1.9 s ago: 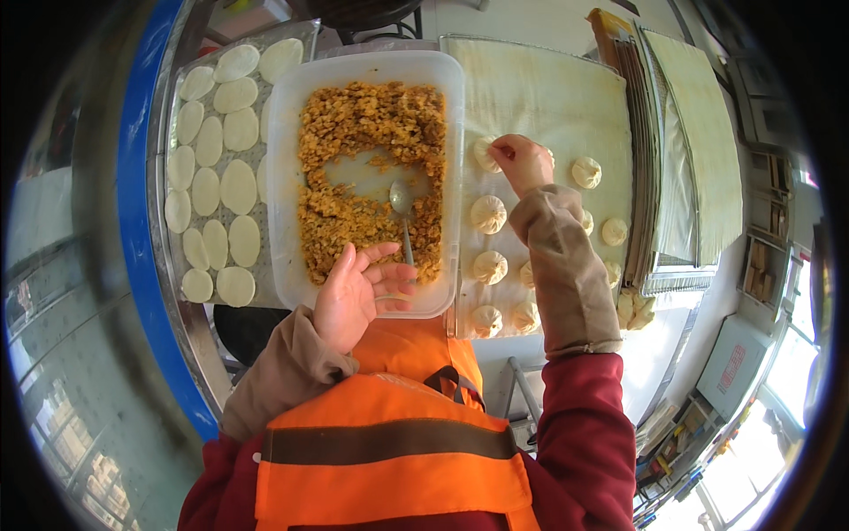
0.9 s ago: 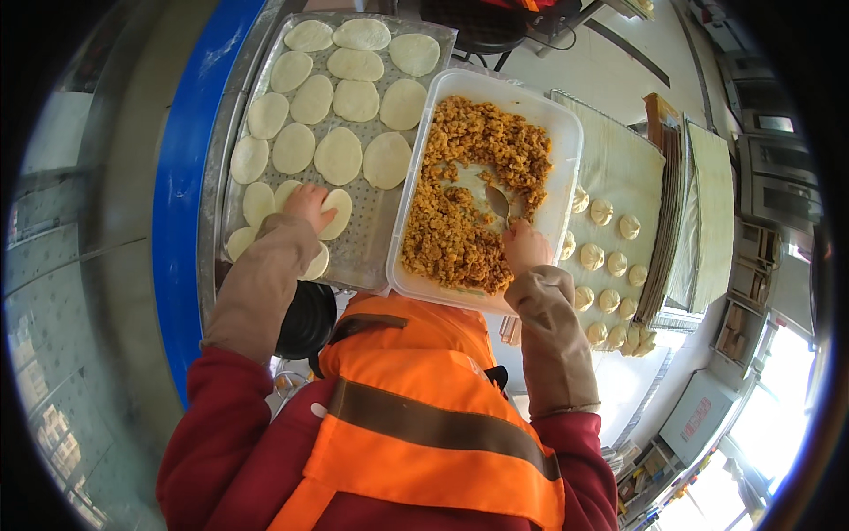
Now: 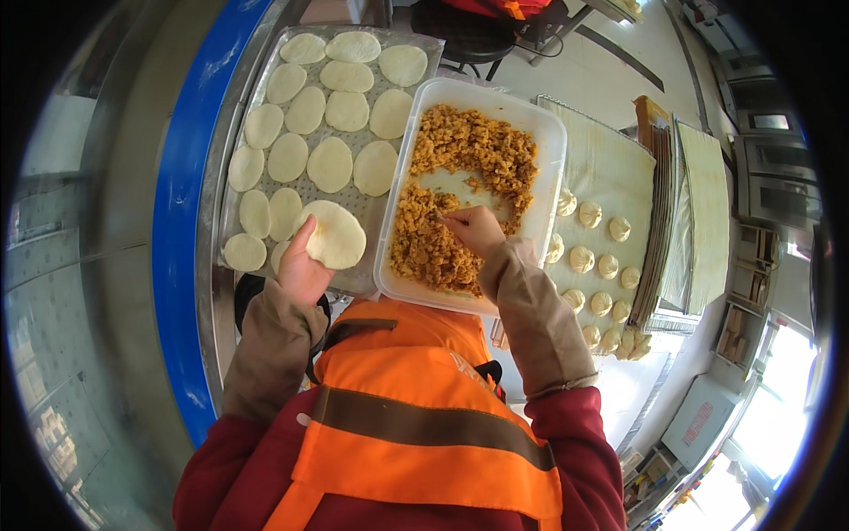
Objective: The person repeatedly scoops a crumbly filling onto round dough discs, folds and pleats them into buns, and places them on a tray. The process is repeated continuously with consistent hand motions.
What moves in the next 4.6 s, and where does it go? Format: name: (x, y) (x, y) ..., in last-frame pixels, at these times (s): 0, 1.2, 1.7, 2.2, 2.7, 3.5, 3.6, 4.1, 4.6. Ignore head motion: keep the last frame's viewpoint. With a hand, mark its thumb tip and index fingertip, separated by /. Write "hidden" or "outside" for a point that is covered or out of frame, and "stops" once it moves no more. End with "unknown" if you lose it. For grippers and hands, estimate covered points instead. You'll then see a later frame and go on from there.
metal spoon: (442, 216) (474, 219) (500, 247) (493, 232) stops
dough disc / pleated bun: (332, 235) (447, 211) (450, 237) (456, 258) (466, 269) (452, 287) (452, 288) (449, 276) (459, 269)
left hand: (310, 217)/(329, 210) (438, 192)/(451, 187) (455, 233)/(458, 218) (463, 254)/(462, 237) (466, 252)/(467, 244) (459, 273)/(469, 262) (460, 277)/(471, 262) (459, 270)/(472, 253) (453, 278)/(472, 253)
right hand: (446, 222)/(443, 222) (498, 261)/(495, 245) (503, 267)/(504, 259) (479, 267)/(484, 259) (480, 272)/(488, 258) (469, 282)/(472, 270) stops

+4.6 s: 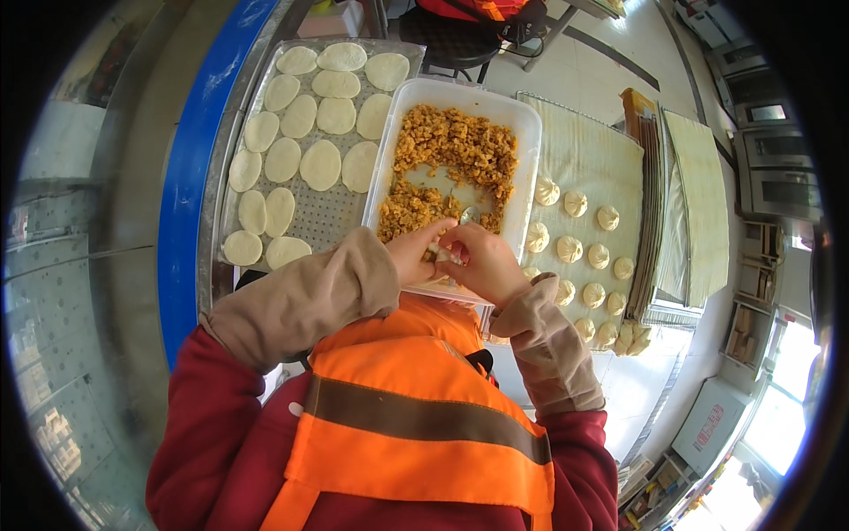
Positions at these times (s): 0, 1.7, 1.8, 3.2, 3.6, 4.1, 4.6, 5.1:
dough disc / pleated bun: (436, 255) (442, 262) (442, 259) (449, 211) (440, 220) (439, 244) (433, 239) (439, 247)
left hand: (434, 266)/(453, 242) (440, 266)/(458, 253) (441, 263)/(458, 250) (406, 156)/(456, 185) (407, 158)/(454, 200) (432, 179)/(465, 233) (431, 172)/(465, 237) (422, 191)/(466, 230)
right hand: (445, 262)/(447, 250) (454, 263)/(457, 251) (455, 263)/(457, 250) (461, 217)/(473, 207) (454, 234)/(454, 214) (449, 260)/(443, 254) (455, 252)/(446, 249) (444, 269)/(443, 246)

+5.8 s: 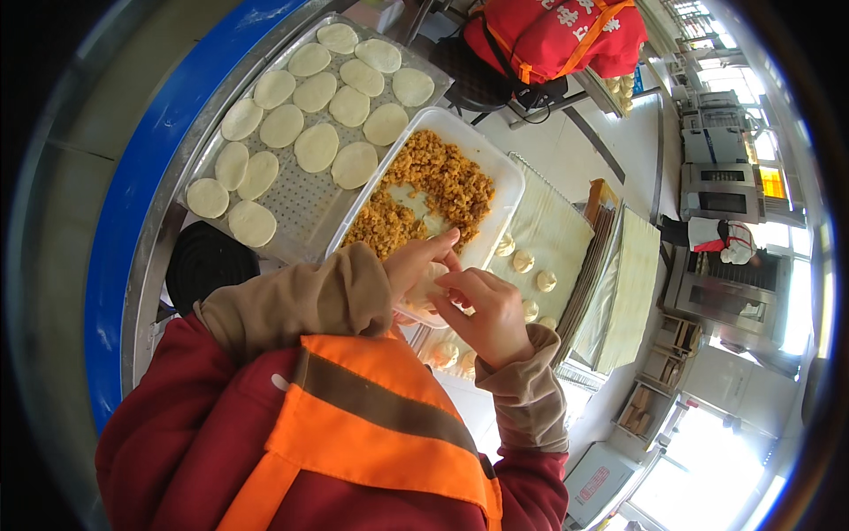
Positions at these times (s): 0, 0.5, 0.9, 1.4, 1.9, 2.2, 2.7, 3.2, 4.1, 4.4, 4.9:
dough disc / pleated bun: (428, 285) (437, 280) (444, 234) (403, 219) (322, 221) (315, 221) (322, 228) (382, 253) (565, 294) stops
left hand: (448, 232)/(457, 271) (462, 237)/(456, 279) (427, 182)/(458, 208) (381, 175)/(408, 203) (301, 185)/(327, 203) (296, 186)/(322, 203) (305, 191)/(330, 211) (364, 215)/(386, 239) (453, 249)/(458, 262) (449, 247)/(454, 259) (322, 201)/(331, 200)
right hand: (439, 296)/(446, 282) (444, 291)/(446, 282) (443, 243)/(455, 238) (415, 240)/(421, 230) (370, 264)/(373, 256) (367, 254)/(372, 247) (371, 243)/(374, 241) (379, 264)/(387, 258) (552, 285)/(564, 287) (553, 289)/(557, 290) (554, 276)/(557, 274)

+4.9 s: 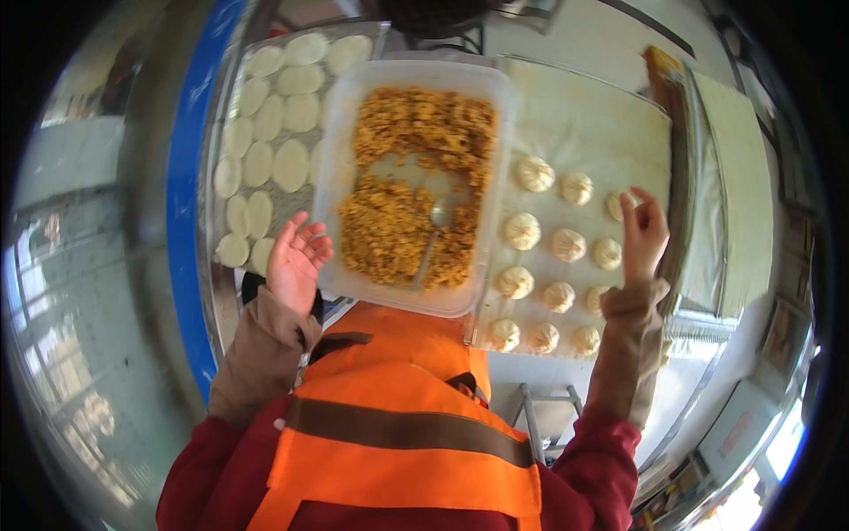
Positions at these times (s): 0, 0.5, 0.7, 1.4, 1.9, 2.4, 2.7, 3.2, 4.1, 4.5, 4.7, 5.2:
metal spoon: (436, 228) (447, 213) (456, 212) (475, 235) (441, 226) (405, 207) (409, 227) (430, 217) (425, 222) (420, 204) stops
dough disc / pleated bun: (265, 256) (285, 256) (288, 257) (263, 242) (310, 227) (372, 201) (371, 192) (334, 188) (360, 199) (371, 227) (384, 232) (375, 247)
left hand: (284, 226)/(302, 216) (287, 265)/(288, 246) (289, 261)/(292, 241) (251, 230)/(268, 226) (288, 207)/(313, 202) (346, 179)/(372, 174) (347, 174)/(375, 172) (322, 170)/(333, 160) (352, 184)/(370, 173) (381, 223)/(388, 202) (389, 228)/(397, 204) (384, 227)/(400, 216)
right hand: (623, 198)/(629, 193) (440, 250)/(454, 231) (458, 245)/(470, 239) (492, 268)/(492, 270) (451, 243)/(450, 235) (422, 240)/(422, 217) (430, 262)/(422, 229) (446, 241)/(445, 234) (429, 243)/(436, 223) (392, 235)/(407, 214) (401, 237)/(411, 219) (394, 247)/(403, 231)

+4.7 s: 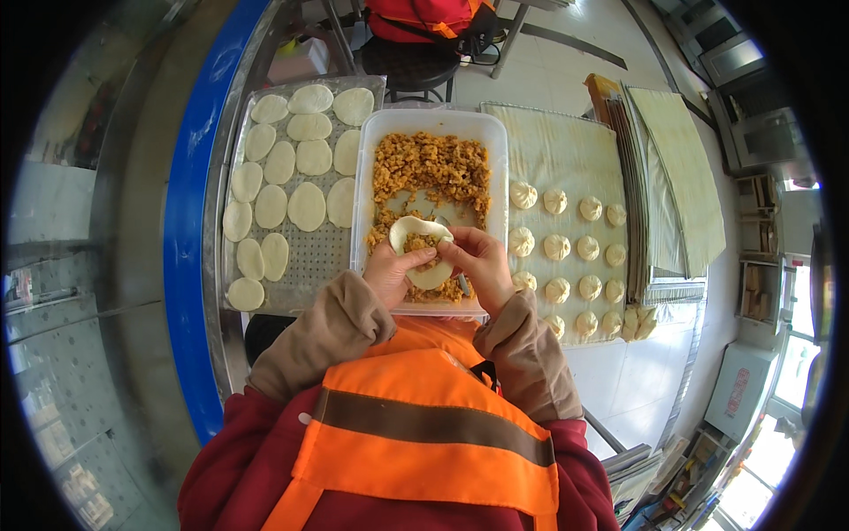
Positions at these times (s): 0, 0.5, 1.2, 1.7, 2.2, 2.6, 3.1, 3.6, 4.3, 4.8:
dough disc / pleated bun: (422, 250) (420, 260) (413, 278) (405, 275) (404, 266) (413, 269) (412, 280) (414, 278) (418, 236) (417, 248)
left hand: (428, 244)/(429, 226) (426, 242)/(434, 235) (427, 260)/(442, 250) (418, 275)/(431, 263) (414, 269)/(426, 243) (422, 272)/(432, 248) (419, 287)/(437, 273) (421, 270)/(437, 261) (379, 198)/(429, 208) (388, 205)/(428, 229)
right hand: (440, 250)/(442, 237) (440, 256)/(445, 242) (431, 267)/(427, 253) (419, 279)/(417, 275) (424, 266)/(425, 256) (430, 272)/(433, 258) (421, 279)/(421, 268) (423, 276)/(424, 267) (434, 242)/(445, 232) (427, 257)/(427, 242)

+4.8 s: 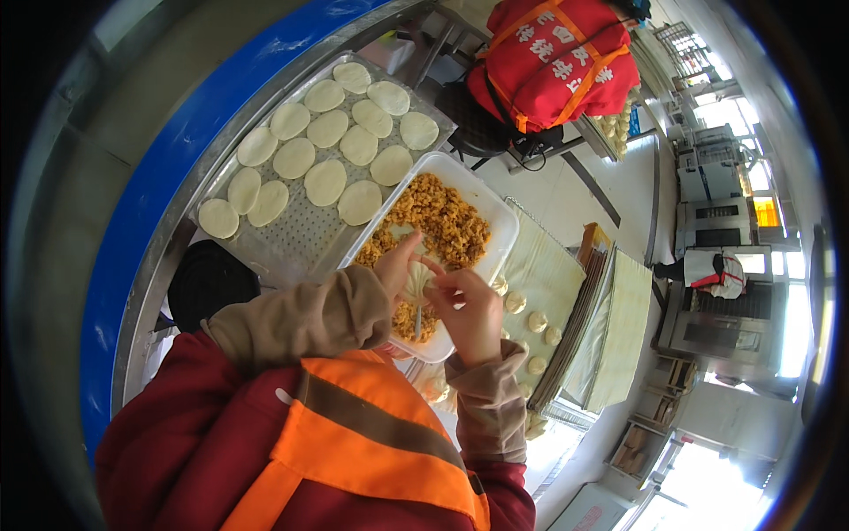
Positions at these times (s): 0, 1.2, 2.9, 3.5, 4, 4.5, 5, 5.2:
dough disc / pleated bun: (421, 281) (418, 296) (418, 322) (395, 335) (364, 320) (340, 305) (343, 306) (347, 307)
left hand: (414, 233)/(433, 272) (429, 250)/(443, 287) (427, 274)/(439, 315) (409, 298)/(417, 331) (361, 287)/(375, 316) (336, 268)/(350, 294) (341, 268)/(354, 294) (345, 269)/(358, 294)
right hand: (430, 294)/(438, 283) (415, 312)/(429, 298) (425, 329)/(431, 318) (403, 348)/(406, 335) (375, 318)/(382, 312) (408, 302)/(410, 298) (402, 309)/(403, 309) (405, 303)/(405, 308)

